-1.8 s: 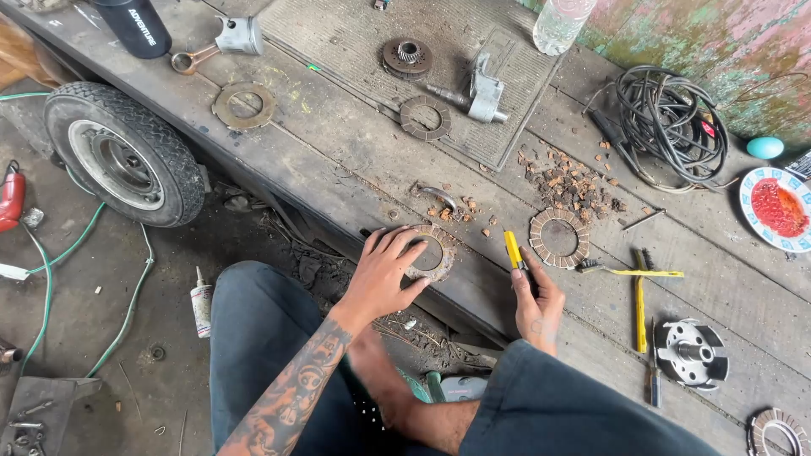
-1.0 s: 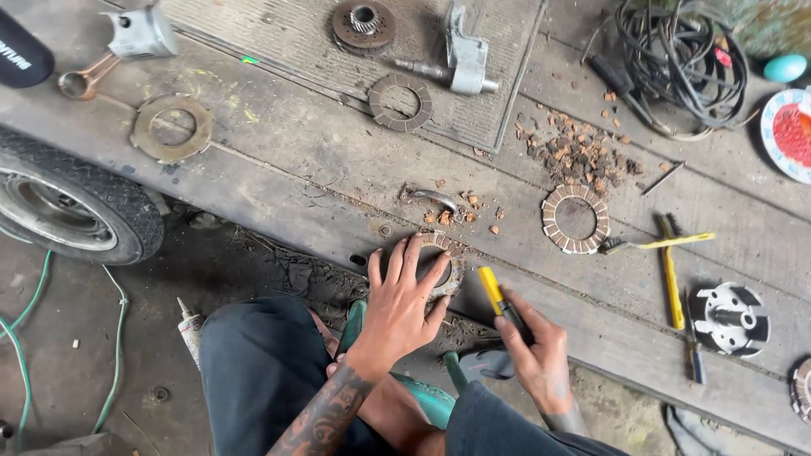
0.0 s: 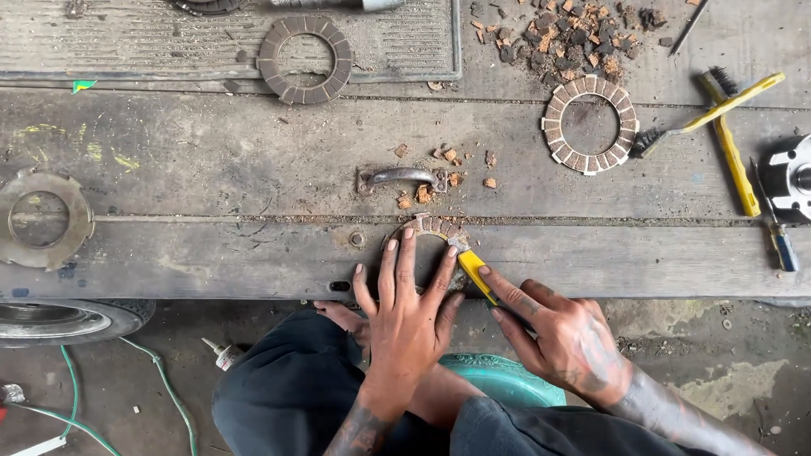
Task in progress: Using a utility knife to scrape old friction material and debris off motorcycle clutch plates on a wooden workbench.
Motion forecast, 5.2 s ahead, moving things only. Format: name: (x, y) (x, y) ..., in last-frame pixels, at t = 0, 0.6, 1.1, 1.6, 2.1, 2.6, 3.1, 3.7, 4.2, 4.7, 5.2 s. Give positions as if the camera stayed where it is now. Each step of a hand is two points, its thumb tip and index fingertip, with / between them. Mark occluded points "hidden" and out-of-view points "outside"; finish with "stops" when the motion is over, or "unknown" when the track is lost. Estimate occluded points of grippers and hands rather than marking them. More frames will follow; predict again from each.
yellow utility knife: (488, 288) (485, 284) (485, 279) (485, 280) (485, 277) (483, 275) (476, 273) (488, 280) (488, 276) (486, 280) (478, 277)
left hand: (461, 294)/(455, 249) (455, 290)/(456, 247) (456, 291)/(455, 243) (456, 291)/(456, 242) (456, 290)/(456, 242) (459, 292)/(455, 243) (457, 289)/(451, 239) (457, 289)/(440, 242) (454, 292)/(454, 245) (455, 291)/(452, 245) (452, 294)/(445, 243)
right hand: (497, 316)/(485, 265) (496, 314)/(482, 261) (496, 309)/(483, 255) (495, 310)/(486, 257) (495, 307)/(486, 256) (494, 305)/(485, 254) (482, 307)/(480, 253) (498, 310)/(486, 259) (499, 303)/(490, 253) (495, 306)/(484, 257) (486, 304)/(479, 253)

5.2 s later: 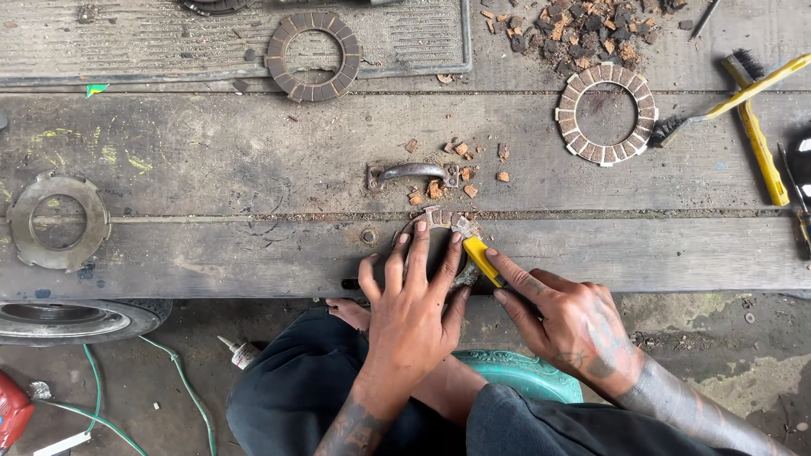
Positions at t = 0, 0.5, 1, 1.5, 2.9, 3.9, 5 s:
left hand: (465, 289)/(458, 238) (468, 291)/(457, 223) (470, 289)/(444, 235) (466, 286)/(457, 240) (466, 291)/(460, 230) (466, 292)/(464, 234) (468, 286)/(474, 236)
right hand: (501, 299)/(492, 248) (494, 290)/(489, 237) (511, 291)/(506, 238) (503, 298)/(493, 245) (498, 295)/(491, 241) (502, 299)/(494, 242) (511, 303)/(503, 248)

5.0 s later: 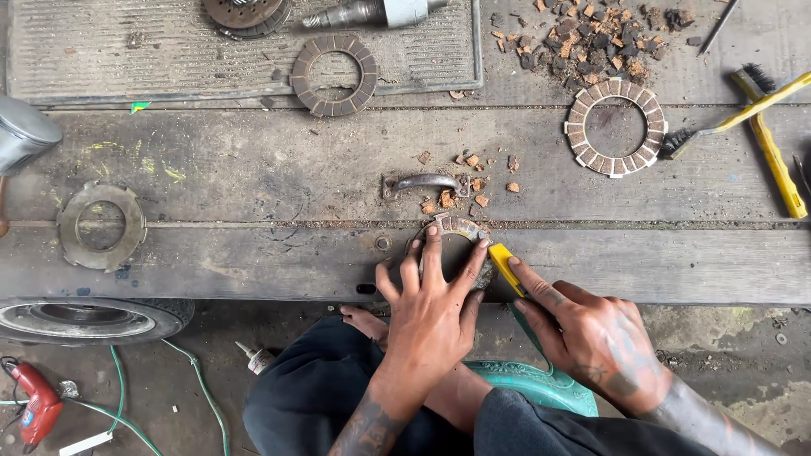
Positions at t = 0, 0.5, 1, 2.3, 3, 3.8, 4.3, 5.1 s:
yellow utility knife: (516, 281) (502, 281) (493, 274) (489, 269) (482, 273) (478, 268) (483, 275) (480, 265)
left hand: (479, 293)/(484, 244) (478, 294)/(469, 246) (476, 291)/(459, 239) (474, 297)/(460, 235) (477, 294)/(451, 242) (471, 298)/(449, 236) (474, 297)/(454, 245) (478, 293)/(450, 234)
right hand: (521, 310)/(514, 256) (510, 310)/(499, 257) (503, 301)/(490, 250) (495, 298)/(488, 245) (491, 303)/(480, 250) (480, 294)/(476, 243) (487, 308)/(481, 251) (486, 291)/(475, 240)

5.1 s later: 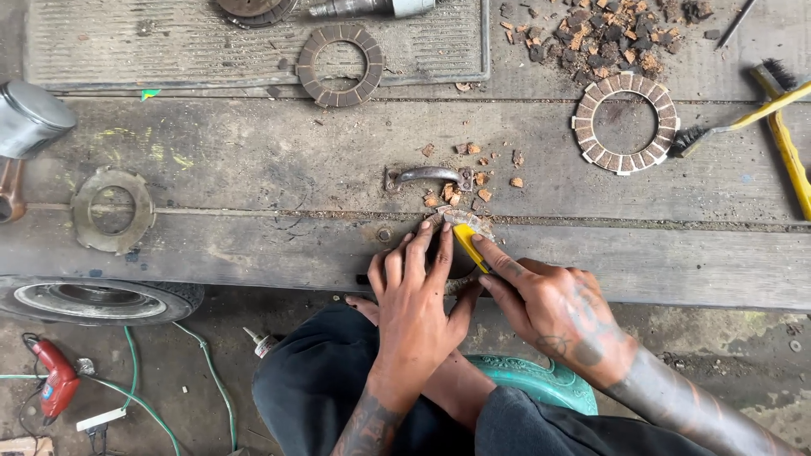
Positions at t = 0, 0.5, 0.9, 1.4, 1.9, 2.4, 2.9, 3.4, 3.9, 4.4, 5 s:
yellow utility knife: (479, 260) (483, 262) (477, 259) (477, 256) (476, 257) (478, 259) (484, 262) (477, 261) (477, 258) (480, 254) (505, 265)
left hand: (476, 288)/(450, 228) (478, 287)/(451, 232) (473, 288)/(449, 229) (473, 286)/(447, 225) (474, 287)/(445, 222) (473, 285)/(446, 225) (474, 289)/(453, 229) (472, 288)/(448, 230) (472, 286)/(445, 228) (476, 281)/(452, 222) (418, 302)/(436, 267)
right hand: (485, 286)/(476, 234) (489, 290)/(478, 238) (483, 288)/(474, 236) (483, 284)/(474, 232) (482, 285)/(474, 232) (485, 288)/(477, 235) (491, 291)/(482, 238) (484, 286)/(475, 235) (481, 284)/(472, 231) (486, 281)/(479, 227) (517, 292)/(505, 240)

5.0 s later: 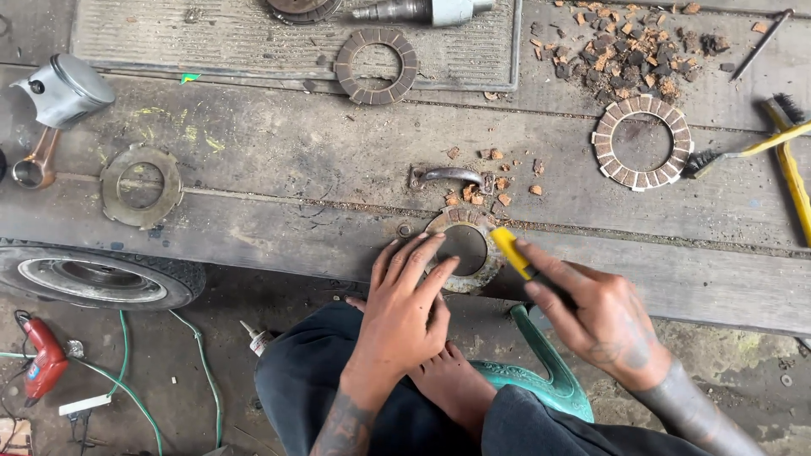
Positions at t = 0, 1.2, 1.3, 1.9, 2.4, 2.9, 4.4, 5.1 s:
yellow utility knife: (523, 266) (512, 267) (508, 265) (509, 264) (508, 272) (509, 269) (508, 265) (524, 263)
left hand: (437, 295)/(457, 262) (486, 286)/(487, 231) (488, 287)/(485, 230) (485, 288)/(488, 235) (487, 287)/(486, 239) (484, 288)/(485, 237) (481, 288)/(485, 231) (478, 287)/(488, 235)
right hand: (533, 293)/(524, 242) (517, 295)/(511, 242) (513, 291)/(509, 239) (513, 294)/(512, 242) (515, 300)/(507, 247) (517, 296)/(507, 246) (515, 292)/(506, 239) (536, 287)/(514, 242)

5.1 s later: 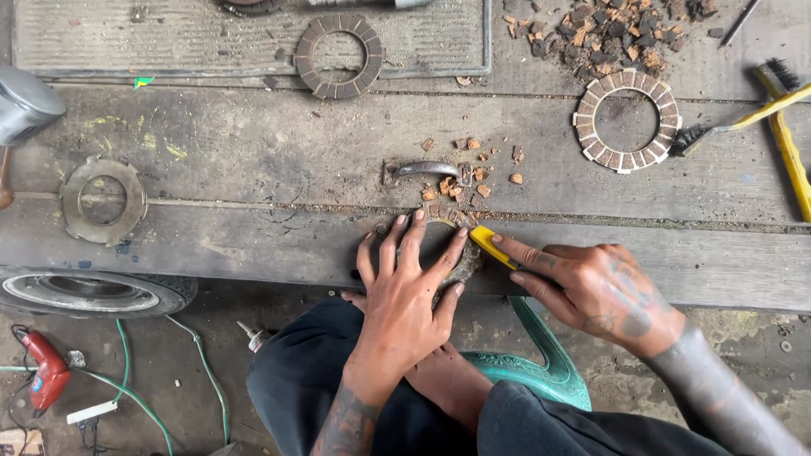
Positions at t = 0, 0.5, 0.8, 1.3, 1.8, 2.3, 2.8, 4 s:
yellow utility knife: (506, 258) (503, 257) (503, 256) (494, 263) (487, 261) (500, 260) (489, 271) (477, 274)
left hand: (458, 285)/(466, 232) (459, 286)/(465, 231) (456, 285)/(465, 234) (456, 286)/(460, 236) (455, 286)/(456, 228) (453, 288)/(451, 233) (450, 290)/(452, 238) (448, 293)/(446, 239)
right hand: (519, 283)/(494, 236) (517, 281)/(494, 237) (517, 281)/(494, 232) (506, 289)/(489, 240) (494, 286)/(480, 233) (510, 290)/(499, 234) (498, 300)/(484, 245) (485, 299)/(472, 246)

